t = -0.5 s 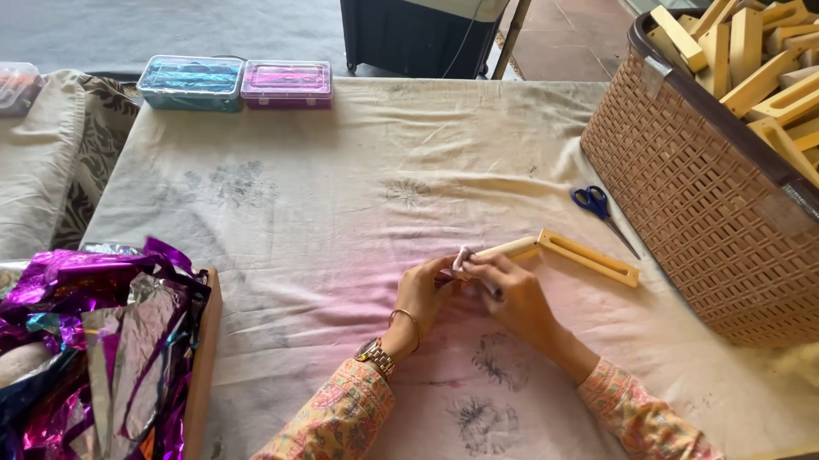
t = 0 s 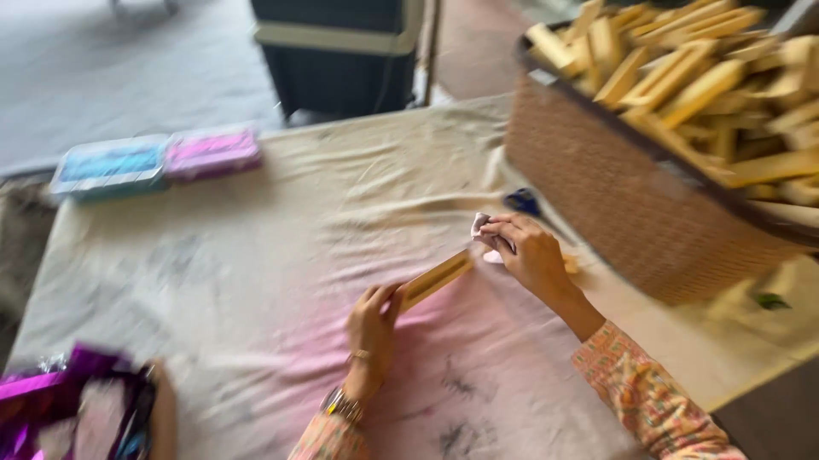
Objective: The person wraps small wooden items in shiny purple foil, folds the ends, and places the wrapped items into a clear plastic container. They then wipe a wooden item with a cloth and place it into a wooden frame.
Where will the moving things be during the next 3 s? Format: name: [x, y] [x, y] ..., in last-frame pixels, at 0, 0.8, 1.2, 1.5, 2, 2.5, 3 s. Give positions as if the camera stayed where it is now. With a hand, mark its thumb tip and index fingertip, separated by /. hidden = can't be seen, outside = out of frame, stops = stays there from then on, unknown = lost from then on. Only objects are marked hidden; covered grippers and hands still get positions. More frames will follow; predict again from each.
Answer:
small pale pink cloth: [485, 238] [546, 236] stops
slotted wooden block: [431, 280] [446, 294] [439, 291] [440, 295] [438, 298] stops
slotted wooden block: [569, 263] [512, 218] [447, 275] [438, 284] [435, 287] [434, 292] [437, 293]
left hand: [401, 288]/[402, 282] [413, 296]/[404, 281] [420, 306]/[405, 274] [420, 312]/[411, 286] [414, 310]/[397, 273] [409, 327]/[395, 271] [403, 313]/[403, 289]
right hand: [489, 243]/[485, 232] [504, 239]/[509, 193] [467, 279]/[463, 254] [468, 285]/[459, 263] [468, 293]/[454, 268] [466, 297]/[453, 271] [470, 304]/[450, 277]

